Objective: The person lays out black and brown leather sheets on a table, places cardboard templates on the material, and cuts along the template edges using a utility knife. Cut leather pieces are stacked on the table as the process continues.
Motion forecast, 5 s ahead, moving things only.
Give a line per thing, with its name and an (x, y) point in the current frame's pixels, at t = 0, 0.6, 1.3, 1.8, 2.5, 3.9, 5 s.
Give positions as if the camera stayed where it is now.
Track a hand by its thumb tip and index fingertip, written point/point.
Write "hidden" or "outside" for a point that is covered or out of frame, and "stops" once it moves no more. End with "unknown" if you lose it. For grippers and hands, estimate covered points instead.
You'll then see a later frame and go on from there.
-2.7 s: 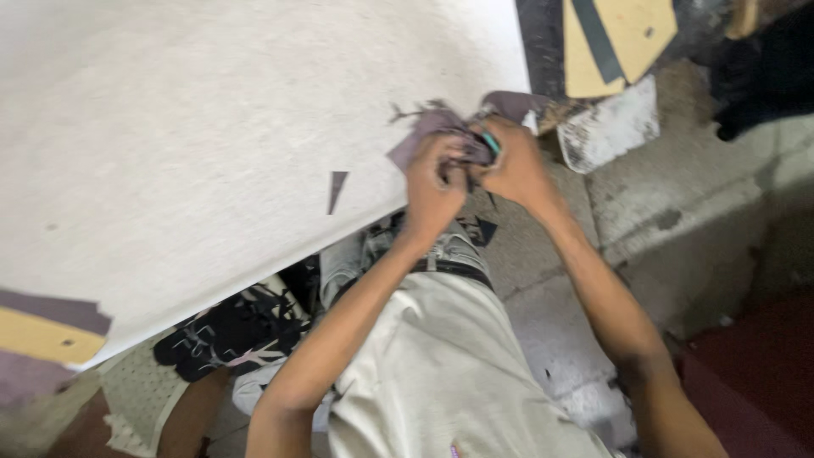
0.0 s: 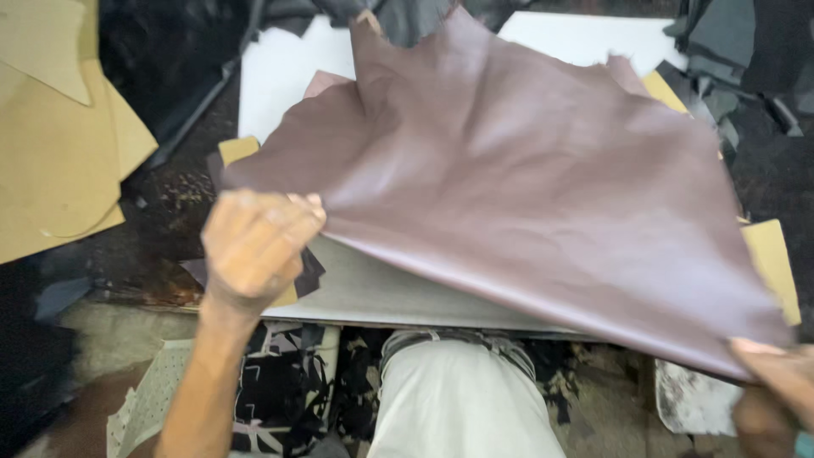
large brown leather hide: (509, 191) (499, 239) (488, 230) (495, 234) (454, 312) (417, 254) (475, 273)
teal utility knife: hidden (603, 361) (569, 368) (651, 275) (644, 398) (686, 293) (663, 279)
left hand: (313, 215)/(316, 217) (348, 274)/(344, 262) (359, 256)/(354, 255) (406, 270)/(393, 241) outside/(283, 455) (263, 276)/(248, 257) (336, 270)/(318, 255)

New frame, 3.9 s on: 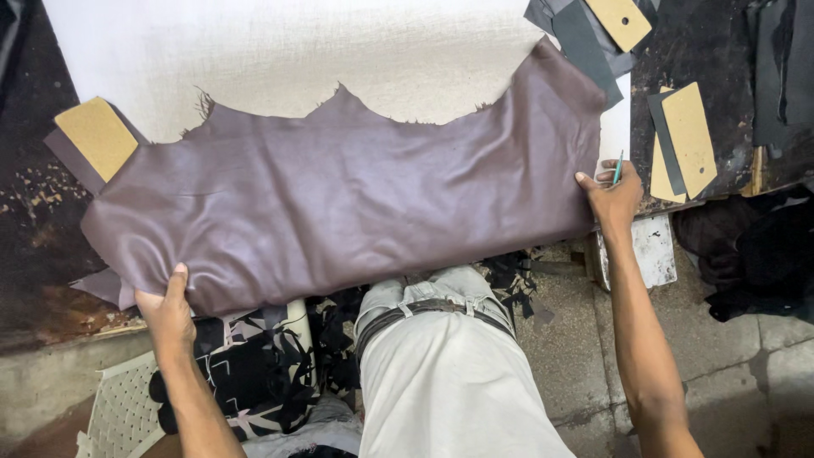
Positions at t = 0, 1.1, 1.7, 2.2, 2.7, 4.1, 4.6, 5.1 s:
large brown leather hide: (356, 197) (421, 202) (420, 194) (444, 194) (394, 111) (398, 118) (444, 45) (338, 21)
teal utility knife: (618, 170) (597, 162) (596, 128) (608, 158) hidden (626, 182) (689, 36) (599, 108)
left hand: (183, 268)/(156, 250) (270, 238)/(242, 226) (265, 226)/(228, 221) (277, 245)/(271, 230) unknown
right hand: (579, 175)/(603, 166) (573, 166)/(580, 166) (569, 132)/(574, 130) (578, 168)/(582, 169) outside (599, 182)/(602, 186) (659, 36)/(663, 58) (570, 99)/(571, 114)

